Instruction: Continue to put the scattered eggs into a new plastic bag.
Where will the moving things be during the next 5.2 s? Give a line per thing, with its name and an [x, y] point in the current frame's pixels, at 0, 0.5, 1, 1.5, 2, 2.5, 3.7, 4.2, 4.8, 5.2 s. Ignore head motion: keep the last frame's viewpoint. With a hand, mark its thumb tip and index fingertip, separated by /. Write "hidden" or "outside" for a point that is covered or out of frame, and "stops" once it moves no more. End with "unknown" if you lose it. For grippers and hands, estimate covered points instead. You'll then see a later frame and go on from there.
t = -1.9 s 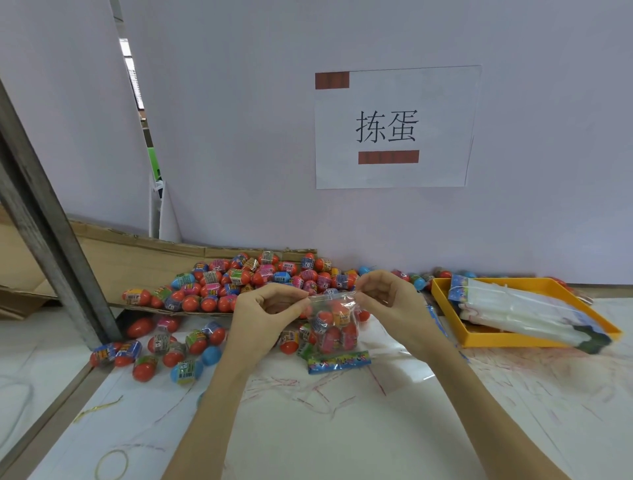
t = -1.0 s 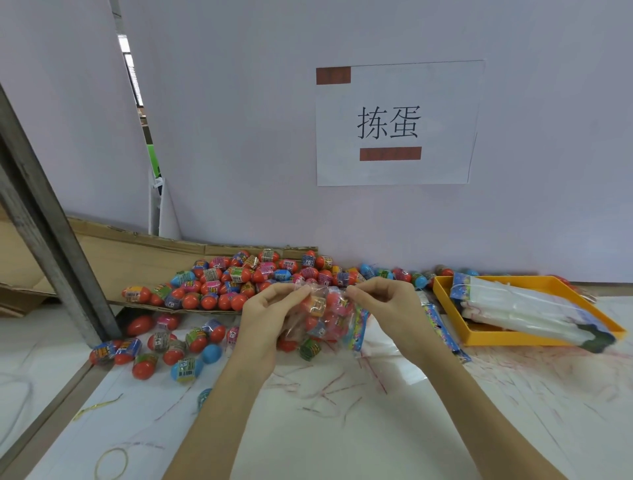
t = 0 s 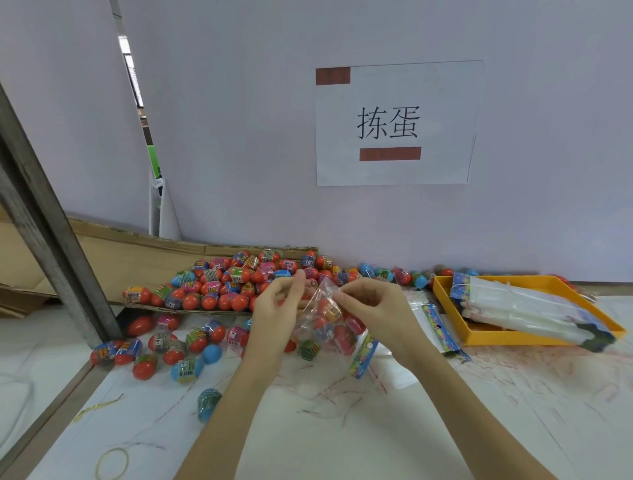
clear plastic bag full of toy eggs: [336, 325] [335, 320] [327, 315] [322, 316] [326, 317] [312, 303] [316, 315] [303, 305] [320, 299] [321, 289]
left hand: [306, 275]/[312, 283] [312, 287]/[312, 291] [323, 291]/[322, 291] [303, 278]/[307, 284] [304, 277]/[304, 280] [294, 279]/[295, 278] [292, 276]/[300, 284] [274, 272]/[283, 271] [301, 282]/[302, 287] [310, 284]/[292, 263]
right hand: [336, 293]/[333, 292] [350, 282]/[340, 282] [348, 281]/[341, 295] [348, 286]/[338, 286] [348, 283]/[340, 285] [344, 285]/[333, 289] [344, 290]/[333, 291] [329, 317]/[324, 302] [350, 294]/[334, 287] [348, 273]/[330, 276]

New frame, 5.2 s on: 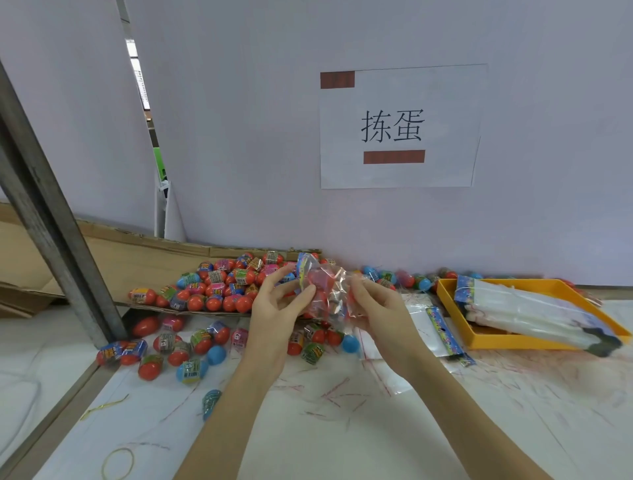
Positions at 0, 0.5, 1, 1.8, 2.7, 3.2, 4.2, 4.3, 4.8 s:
clear plastic bag full of toy eggs: [325, 291] [324, 302] [323, 308] [327, 308] [316, 313] [330, 288] hidden hidden hidden
left hand: [314, 286]/[296, 265] [294, 278]/[300, 290] [291, 275]/[290, 283] [312, 285]/[314, 290] [300, 281]/[298, 286] [307, 282]/[308, 287] [299, 284]/[308, 294] [298, 284]/[309, 294] [302, 285]/[312, 299]
right hand: [352, 275]/[335, 278] [355, 274]/[331, 282] [345, 284]/[335, 285] [362, 277]/[341, 291] [340, 301]/[328, 301] [348, 283]/[340, 279] [354, 328]/[361, 323] [354, 353]/[355, 333] [358, 342]/[356, 317]

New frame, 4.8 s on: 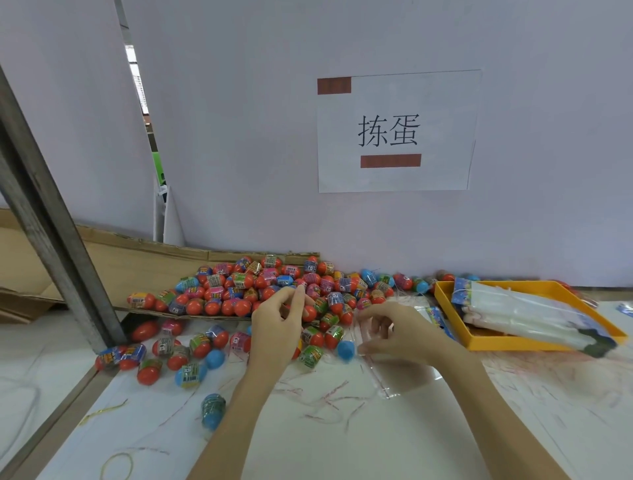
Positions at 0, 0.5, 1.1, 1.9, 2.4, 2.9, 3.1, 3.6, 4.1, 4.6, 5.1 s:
clear plastic bag with blue header: [398, 341] [382, 307] [344, 304] [320, 314] [332, 317] [332, 344] [332, 339] [330, 321] [326, 327] [330, 298] [331, 298]
empty clear plastic bag with blue header: hidden hidden [346, 331] [370, 356] [395, 390] stops
left hand: [300, 288]/[311, 303] [310, 289]/[315, 297] [323, 301]/[319, 298] [303, 286]/[314, 295] [335, 315]/[351, 331] [326, 305]/[326, 320] [324, 305]/[323, 312] [320, 304]/[319, 305] [324, 305]/[315, 303] [310, 295]/[306, 296] [319, 299]/[314, 294]
right hand: [356, 344]/[354, 320] [369, 292]/[362, 288] [374, 282]/[363, 278] [360, 295]/[350, 294] [365, 274]/[351, 306] [349, 286]/[342, 288] [336, 312]/[342, 300] [351, 297]/[352, 296] [338, 306]/[333, 303] [359, 289]/[349, 287] [353, 295]/[337, 286]

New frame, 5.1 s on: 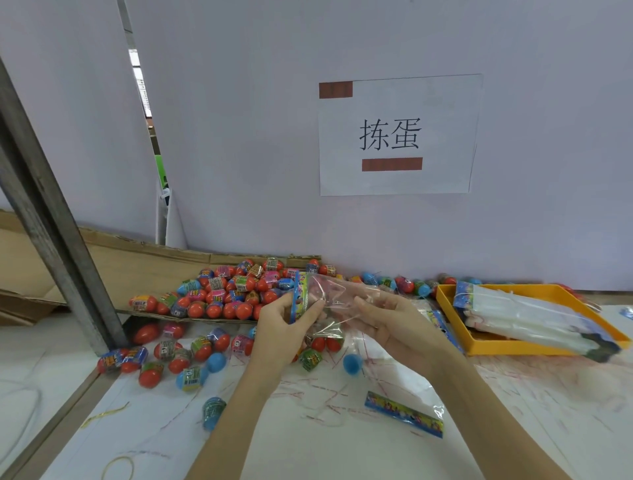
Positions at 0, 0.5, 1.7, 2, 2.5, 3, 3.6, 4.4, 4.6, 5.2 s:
clear plastic bag with blue header: [332, 302] [335, 309] [303, 298] [308, 304] [321, 315] [318, 316] [322, 315] [314, 301] [310, 301] [316, 303]
red toy egg with green wrapper: hidden hidden [334, 340] [339, 335] [355, 281] [333, 298] [319, 318] hidden hidden hidden
red toy egg with dark wrapper: [335, 342] [335, 342] [335, 342] [335, 342] [335, 342] [335, 342] [335, 342] [335, 342] [332, 389] [355, 283]
left hand: [321, 303]/[316, 297] [332, 303]/[315, 297] [297, 294]/[293, 296] [310, 302]/[304, 301] [334, 309]/[322, 302] [335, 313]/[322, 290] [335, 314]/[322, 308] [325, 305]/[310, 298] [321, 301]/[304, 300] [326, 312]/[309, 302]
right hand: [354, 298]/[338, 290] [350, 301]/[338, 291] [338, 322]/[327, 318] [332, 338]/[328, 322] [344, 289]/[349, 268] [335, 304]/[337, 290] [332, 309]/[322, 312] [331, 302]/[338, 298] [323, 379]/[319, 368] [353, 293]/[347, 273]

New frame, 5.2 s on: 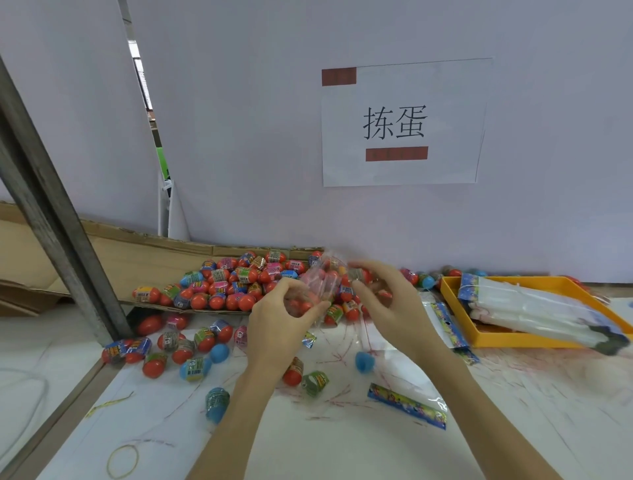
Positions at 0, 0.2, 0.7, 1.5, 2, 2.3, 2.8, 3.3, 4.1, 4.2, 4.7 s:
clear plastic bag with blue header: [318, 295] [324, 299] [324, 304] [323, 308] [314, 318] [333, 311] [334, 301] [319, 289] [324, 287] [323, 289] [322, 292]
red toy egg with green wrapper: hidden hidden hidden hidden [314, 338] [316, 327] [321, 310] [325, 294] [331, 299] [330, 300] hidden
red toy egg with dark wrapper: [358, 274] [351, 270] [332, 289] [319, 305] [314, 316] hidden hidden hidden hidden hidden hidden
left hand: [329, 303]/[311, 294] [338, 309]/[318, 295] [337, 308]/[326, 287] [339, 303]/[333, 286] [311, 276]/[320, 284] [334, 301]/[335, 299] [321, 292]/[328, 291] [309, 283]/[306, 282] [317, 288]/[315, 285] stops
right hand: [356, 284]/[350, 264] [348, 283]/[358, 260] [343, 291]/[343, 272] [341, 295]/[334, 294] [328, 321]/[321, 293] [347, 295]/[343, 266] [335, 310]/[330, 279] [339, 287]/[359, 263] [344, 290]/[338, 275] [344, 290]/[341, 280] [327, 299]/[331, 294]

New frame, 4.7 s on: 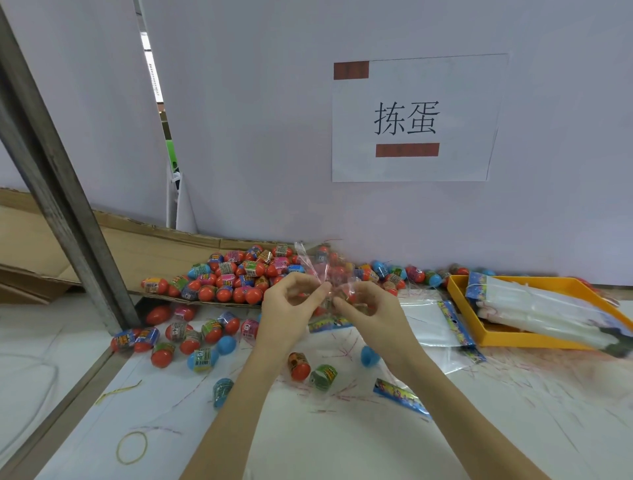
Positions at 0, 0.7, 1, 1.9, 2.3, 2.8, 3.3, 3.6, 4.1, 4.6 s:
clear plastic bag with blue header: [329, 287] [323, 299] [333, 300] [331, 302] [333, 304] [335, 311] [319, 307] [323, 311] [327, 310] [333, 311]
red toy egg with pink wrapper: hidden [377, 304] [376, 291] [350, 272] [336, 291] [325, 298] [306, 297] [310, 298] [315, 300] [320, 303]
red toy egg with yellow wrapper: hidden hidden hidden hidden hidden hidden hidden [365, 305] [361, 274] [343, 286]
left hand: [325, 284]/[321, 283] [328, 288]/[324, 290] [345, 303]/[334, 297] [347, 314]/[335, 291] [343, 306]/[334, 285] [339, 299]/[336, 285] [328, 290]/[314, 285] [336, 293]/[318, 287] [344, 300]/[324, 284] [346, 305]/[339, 282]
right hand: [335, 294]/[338, 289] [385, 298]/[377, 288] [370, 293]/[376, 286] [358, 281]/[355, 263] [346, 290]/[342, 278] [340, 296]/[333, 291] [357, 303]/[356, 295] [350, 310]/[359, 307] [368, 273]/[361, 264] [350, 284]/[346, 273]

